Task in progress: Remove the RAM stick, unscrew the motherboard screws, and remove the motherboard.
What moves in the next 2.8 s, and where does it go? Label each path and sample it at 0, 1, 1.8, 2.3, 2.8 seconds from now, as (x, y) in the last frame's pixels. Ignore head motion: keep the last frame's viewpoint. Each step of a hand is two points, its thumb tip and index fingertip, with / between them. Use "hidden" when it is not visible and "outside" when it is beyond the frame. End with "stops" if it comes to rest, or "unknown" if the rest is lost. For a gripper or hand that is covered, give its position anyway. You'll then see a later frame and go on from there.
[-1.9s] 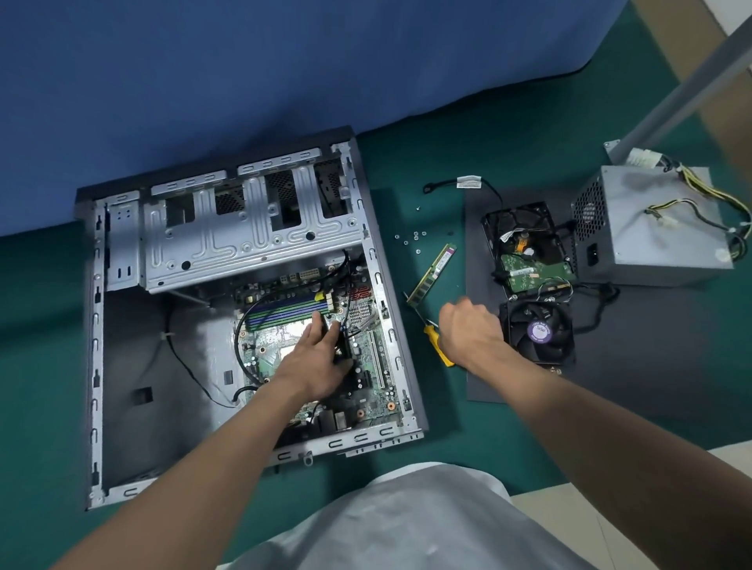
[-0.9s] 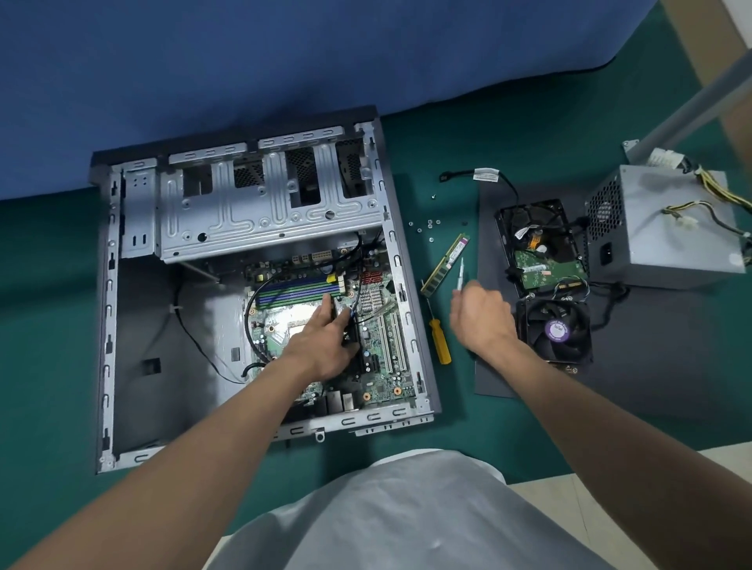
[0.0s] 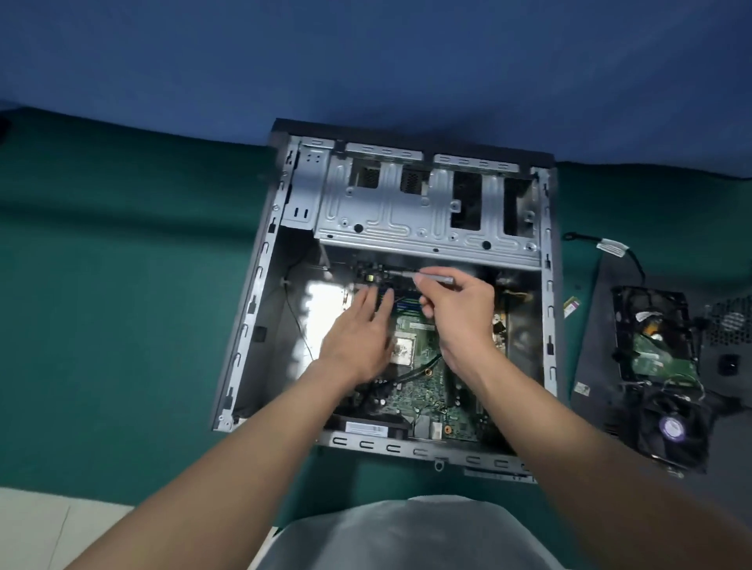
left hand: (397, 332)/(389, 281) (374, 364)/(375, 303) stops
right hand: (411, 278)/(414, 274) (376, 259)/(383, 265) (366, 254)/(369, 258) (370, 256)/(365, 249) (361, 246)/(367, 257)

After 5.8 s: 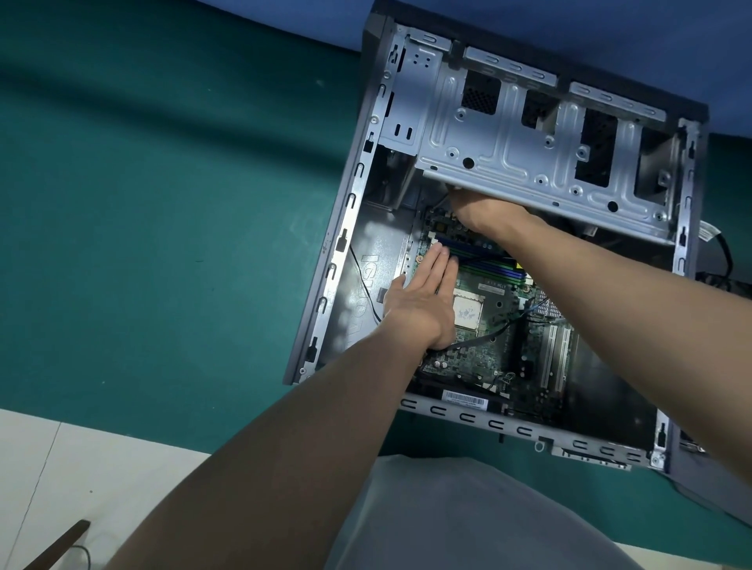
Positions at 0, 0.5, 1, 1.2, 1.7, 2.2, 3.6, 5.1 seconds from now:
slim silver screwdriver: hidden hidden (452, 200) (473, 212) (526, 251) outside (642, 348) hidden
left hand: (433, 322)/(445, 254) (433, 321)/(445, 254) (455, 282)/(453, 251) (432, 245)/(431, 231) (490, 254)/(492, 236) (704, 295)/(709, 265) (692, 353)/(683, 329) (547, 197)/(565, 157)

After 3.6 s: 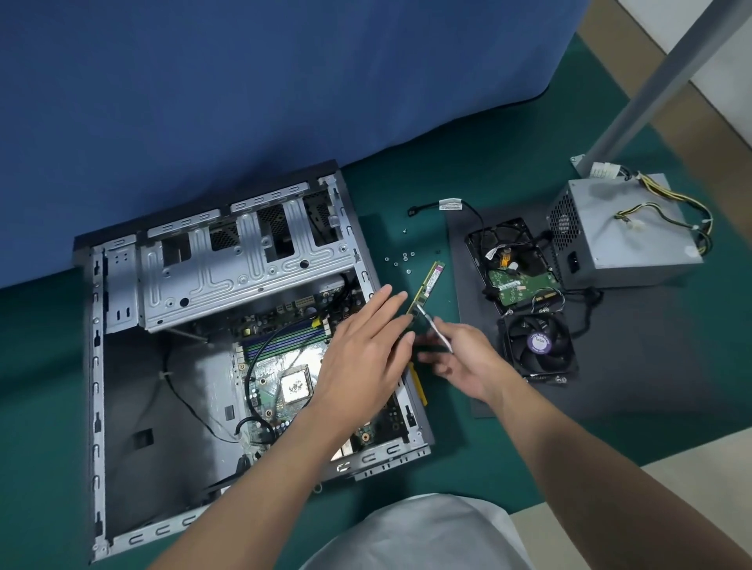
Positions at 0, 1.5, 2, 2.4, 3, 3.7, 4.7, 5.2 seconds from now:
left hand: (407, 335)/(407, 315) (250, 290)/(255, 252) stops
right hand: (432, 321)/(424, 331) (338, 297)/(343, 303) (342, 299)/(345, 296) (331, 289)/(334, 306) (332, 280)/(340, 288) (324, 283)/(336, 287) (330, 285)/(342, 295) (336, 280)/(348, 283)

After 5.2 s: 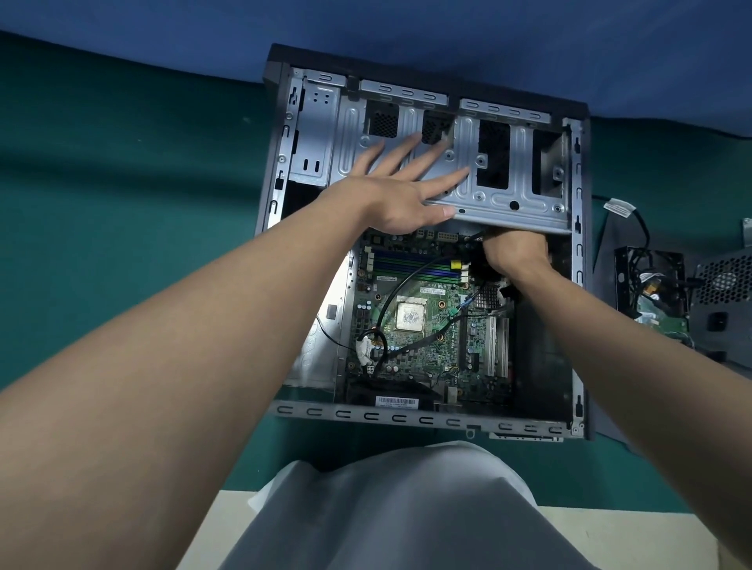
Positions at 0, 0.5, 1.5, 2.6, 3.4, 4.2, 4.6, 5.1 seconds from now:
slim silver screwdriver: hidden hidden hidden hidden (697, 341) (603, 304) (595, 306) (586, 309)
left hand: (454, 205)/(467, 163) (454, 206)/(467, 163) (454, 204)/(467, 162) (454, 206)/(466, 164) (637, 320)/(639, 257) (610, 281)/(610, 220) stops
right hand: (496, 232)/(496, 239) (501, 245)/(495, 254) (499, 240)/(496, 252) (497, 243)/(497, 255) (686, 331)/(690, 332) (595, 305)/(589, 307) (554, 299)/(547, 297) (550, 290)/(544, 289)

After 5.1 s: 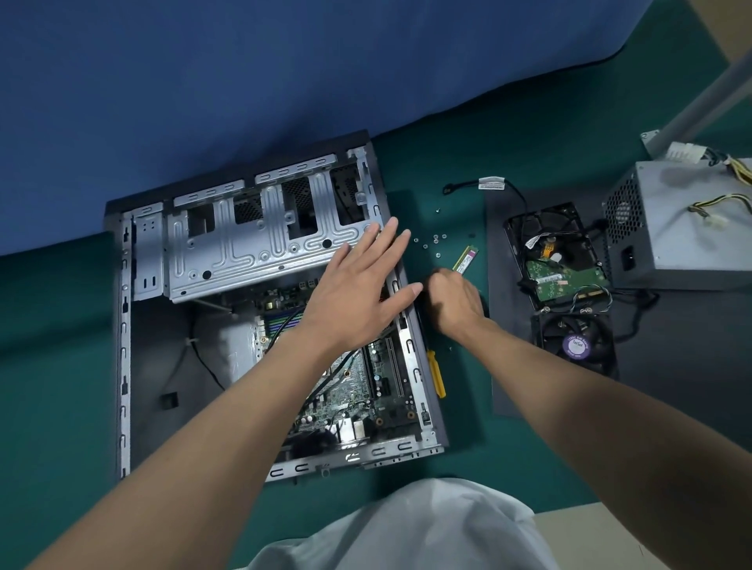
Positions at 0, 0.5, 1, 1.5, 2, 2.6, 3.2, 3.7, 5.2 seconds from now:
slim silver screwdriver: (467, 300) (461, 305) (333, 321) hidden hidden hidden hidden hidden hidden
left hand: (418, 282)/(405, 224) (413, 282)/(399, 223) (210, 328)/(187, 280) (173, 357)/(123, 306) (170, 362)/(109, 308) stops
right hand: (441, 291)/(433, 293) (451, 308)/(454, 316) (289, 276)/(293, 287) (227, 318)/(228, 316) (232, 321)/(237, 315) (228, 325)/(236, 317) (240, 321)/(235, 326) (233, 315)/(229, 333) (238, 325)/(247, 325)

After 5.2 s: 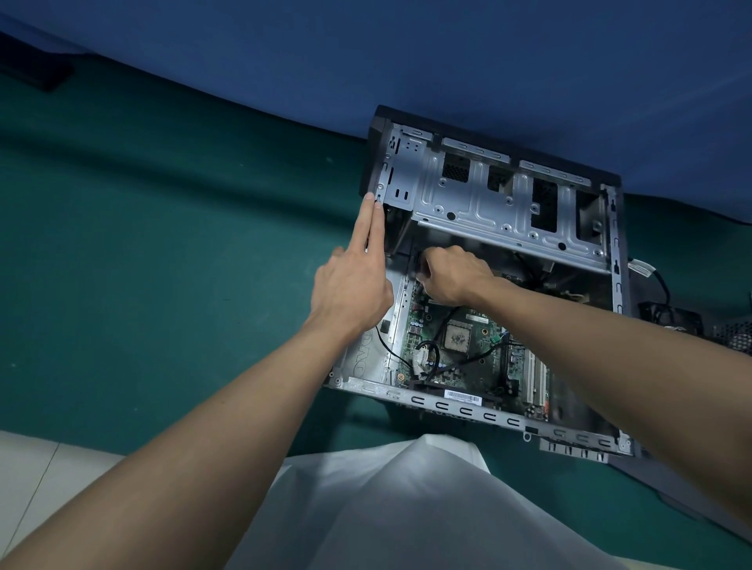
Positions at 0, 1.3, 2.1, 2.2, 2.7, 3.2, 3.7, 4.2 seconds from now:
right hand: (421, 271)/(432, 275) (435, 271)/(440, 276) (433, 275)/(435, 275) (418, 268)/(438, 277) (418, 261)/(442, 279) (434, 274)/(433, 276) (420, 264)/(437, 273) (443, 267)/(444, 280)

